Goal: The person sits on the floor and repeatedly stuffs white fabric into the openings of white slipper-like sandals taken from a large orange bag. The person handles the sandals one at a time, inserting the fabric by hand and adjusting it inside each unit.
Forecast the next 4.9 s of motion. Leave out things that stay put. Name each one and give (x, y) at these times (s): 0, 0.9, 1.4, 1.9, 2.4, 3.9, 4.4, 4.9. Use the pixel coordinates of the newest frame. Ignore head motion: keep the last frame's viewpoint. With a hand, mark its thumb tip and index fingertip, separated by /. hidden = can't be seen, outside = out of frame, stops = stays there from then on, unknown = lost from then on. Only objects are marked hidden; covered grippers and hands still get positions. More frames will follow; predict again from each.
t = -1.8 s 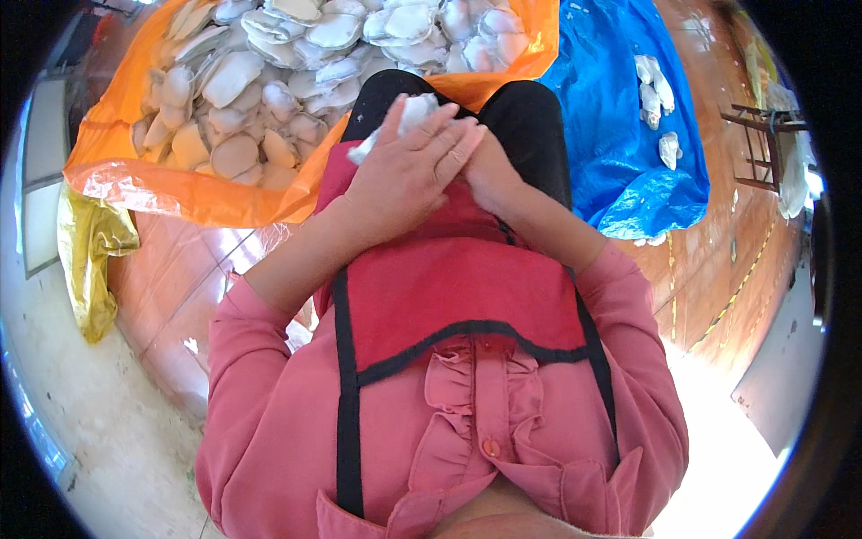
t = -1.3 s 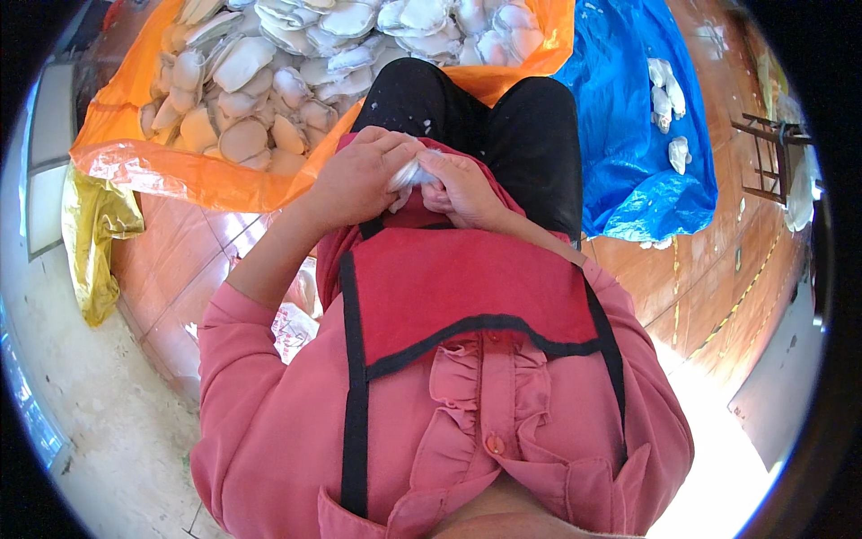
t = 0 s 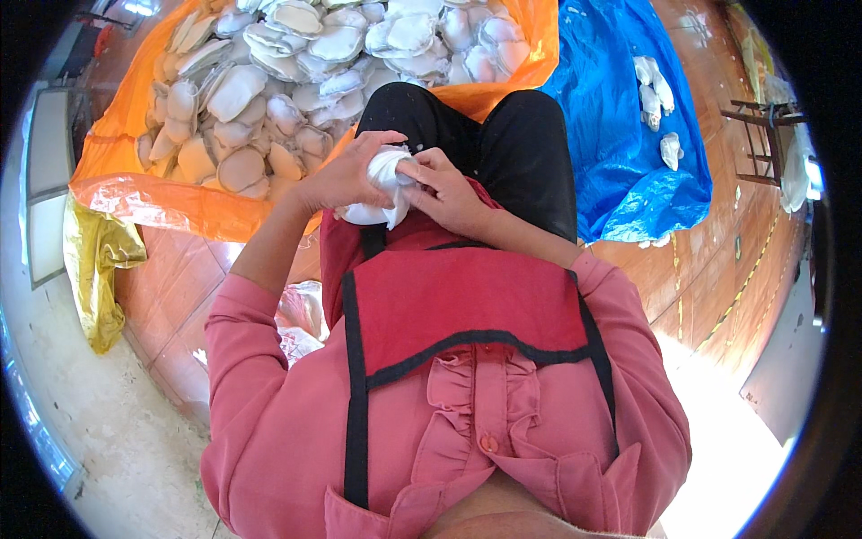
white and grey plush fabric piece: (384, 185) (401, 183) (395, 191) (402, 185) (394, 177) (410, 162) (422, 203) (428, 204)
left hand: (381, 204)/(403, 139) (389, 159)/(386, 135) (378, 161)/(376, 152) (392, 191)/(397, 177) (387, 208)/(391, 196) (408, 186)/(403, 166) (409, 228)/(417, 201) (426, 239)/(433, 213)
right hand: (409, 189)/(399, 169) (413, 163)/(424, 157) (408, 174)/(420, 167) (413, 170)/(418, 168) (411, 164)/(413, 174) (439, 177)/(439, 156) (441, 215)/(443, 189) (446, 216)/(448, 196)

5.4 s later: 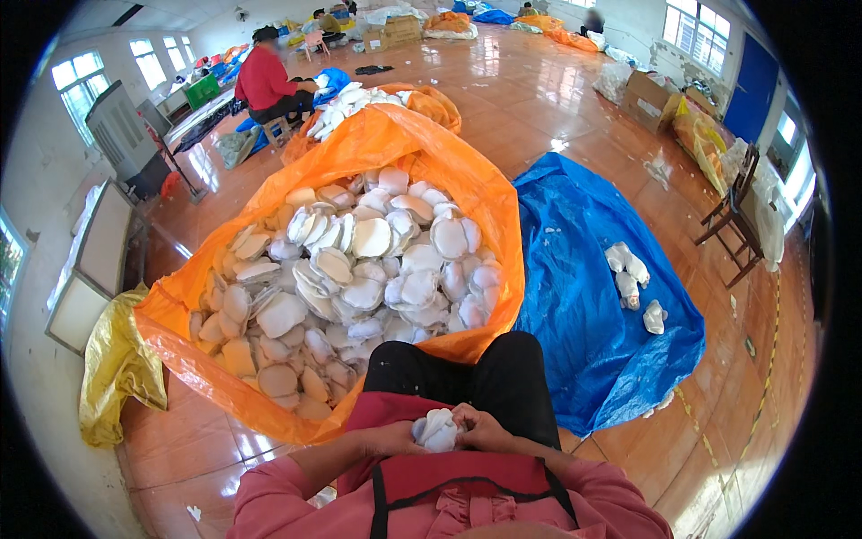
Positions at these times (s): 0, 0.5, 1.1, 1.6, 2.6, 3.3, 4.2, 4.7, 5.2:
white and grey plush fabric piece: (436, 430) (437, 431) (439, 428) (440, 427) (442, 426) (442, 427) (452, 439) (455, 429) (445, 410)
left hand: (433, 457)/(442, 439) (431, 464)/(450, 439) (430, 458)/(445, 432) (430, 456)/(440, 433) (433, 453)/(442, 432) (435, 454)/(446, 428) (438, 465)/(456, 442) (440, 450)/(444, 425) (439, 425)/(441, 400)
right hand: (451, 444)/(455, 429) (454, 446)/(460, 435) (457, 441)/(461, 428) (459, 436)/(462, 422) (462, 434)/(463, 421) (465, 427)/(463, 420) (475, 455)/(444, 439) (475, 450)/(451, 422) (454, 420)/(442, 394)

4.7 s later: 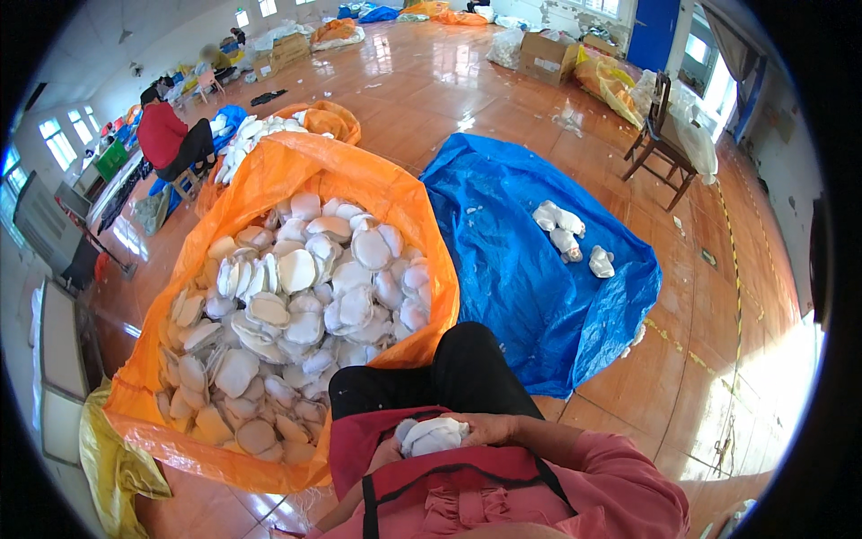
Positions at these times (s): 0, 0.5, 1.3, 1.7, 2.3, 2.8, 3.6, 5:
white and grey plush fabric piece: (431, 435) (412, 421) (414, 423) (411, 426) (415, 424) (421, 418) (429, 423) (425, 429)
left hand: (425, 459)/(420, 434) (411, 438)/(406, 413) (411, 429)/(404, 413) (406, 429)/(399, 417) (405, 423)/(404, 416) (410, 410)/(409, 399) (416, 422)/(404, 410) (402, 425)/(406, 411)
right hand: (456, 451)/(425, 429) (425, 428)/(405, 406) (421, 441)/(414, 415) (417, 440)/(410, 417) (414, 435)/(415, 416) (418, 423)/(421, 406) (420, 426)/(425, 409) (423, 428)/(416, 410)

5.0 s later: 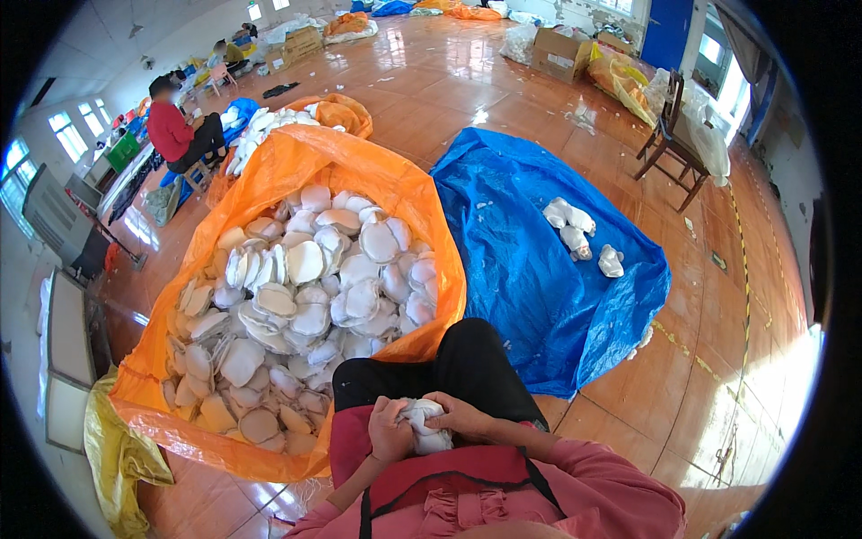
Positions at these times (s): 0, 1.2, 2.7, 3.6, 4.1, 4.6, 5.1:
white and grey plush fabric piece: (426, 424) (424, 427) (440, 410) (436, 403) (410, 390) (412, 398) (427, 413)
left hand: (402, 419)/(407, 406) (409, 425)/(402, 412) (431, 417)/(419, 391) (429, 406)/(419, 385) (407, 413)/(422, 402) (410, 431)/(427, 426) (415, 422)/(424, 411)
right hand: (424, 423)/(418, 404) (424, 428)/(427, 418) (446, 396)/(451, 392) (445, 392)/(444, 381) (448, 382)/(439, 374) (418, 408)/(435, 395) (437, 412)/(441, 413)

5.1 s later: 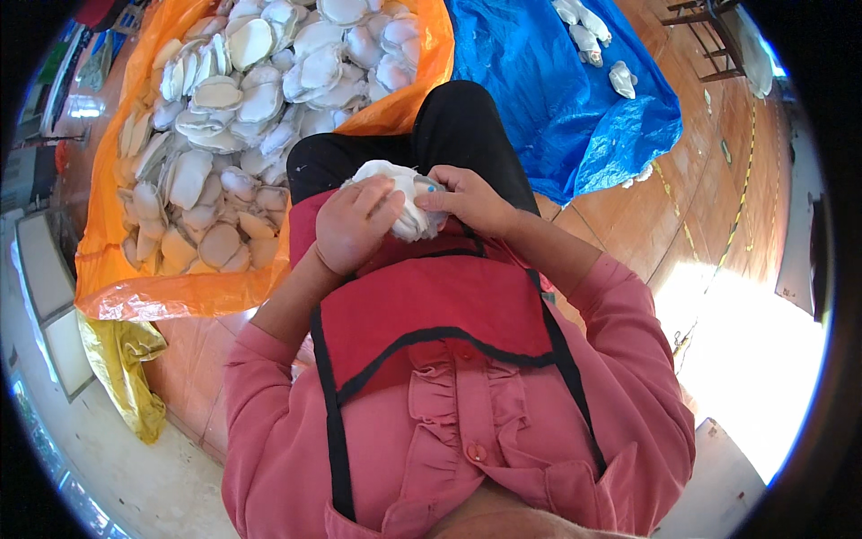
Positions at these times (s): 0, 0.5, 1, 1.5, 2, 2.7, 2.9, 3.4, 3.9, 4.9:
white and grey plush fabric piece: (404, 199) (404, 198) (433, 222) (423, 186) (396, 180) (400, 189) (427, 203) (420, 205) (435, 227) (413, 212)
left hand: (389, 213)/(400, 197) (435, 233)/(437, 165) (438, 237)/(434, 186) (416, 188)/(410, 168) (404, 193)/(404, 179) (422, 208)/(427, 188) (419, 203)/(417, 187) (430, 216)/(417, 198) (431, 244)/(427, 222) (407, 206)/(398, 182)
right hand: (417, 199)/(421, 200) (421, 206)/(433, 197) (439, 228)/(453, 223) (429, 207)/(441, 189) (405, 201)/(421, 190) (419, 219)/(432, 207) (425, 223)/(437, 209) (432, 219)/(441, 204) (455, 244)/(458, 234) (441, 214)/(431, 198)

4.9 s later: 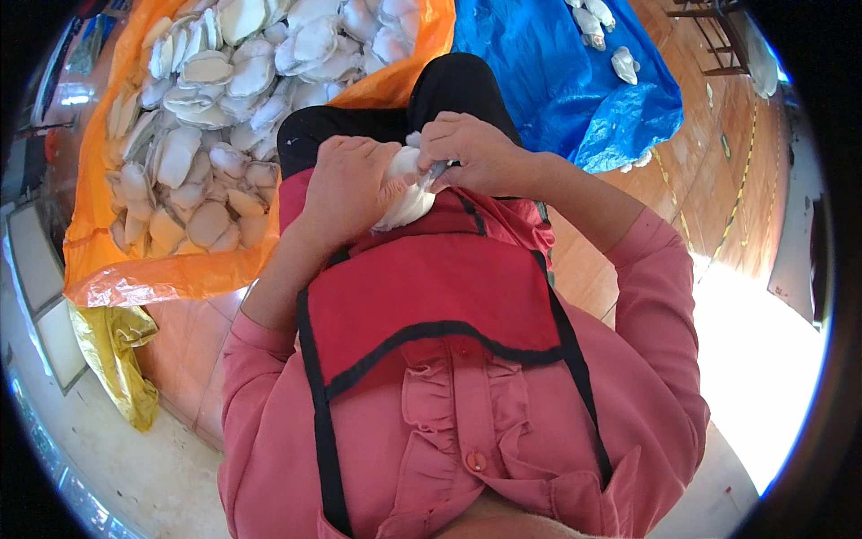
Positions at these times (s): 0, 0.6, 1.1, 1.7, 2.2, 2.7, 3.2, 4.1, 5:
white and grey plush fabric piece: (409, 186) (420, 200) (416, 200) (414, 204) (411, 207) (413, 207) (413, 202) (421, 177) (417, 190)
left hand: (403, 180)/(394, 155) (409, 192)/(389, 197) (394, 191)/(390, 206) (397, 176)/(413, 185) (388, 179)/(406, 185) (411, 177)/(415, 191) (415, 176)/(405, 192) (401, 150)/(396, 158) (397, 168)/(397, 166)
right hand: (439, 189)/(429, 172) (460, 207)/(462, 194) (454, 199)/(444, 177) (443, 203)/(425, 178) (441, 212)/(430, 188) (440, 214)/(448, 197) (442, 200)/(446, 184) (451, 180)/(467, 181) (453, 167)/(453, 182)

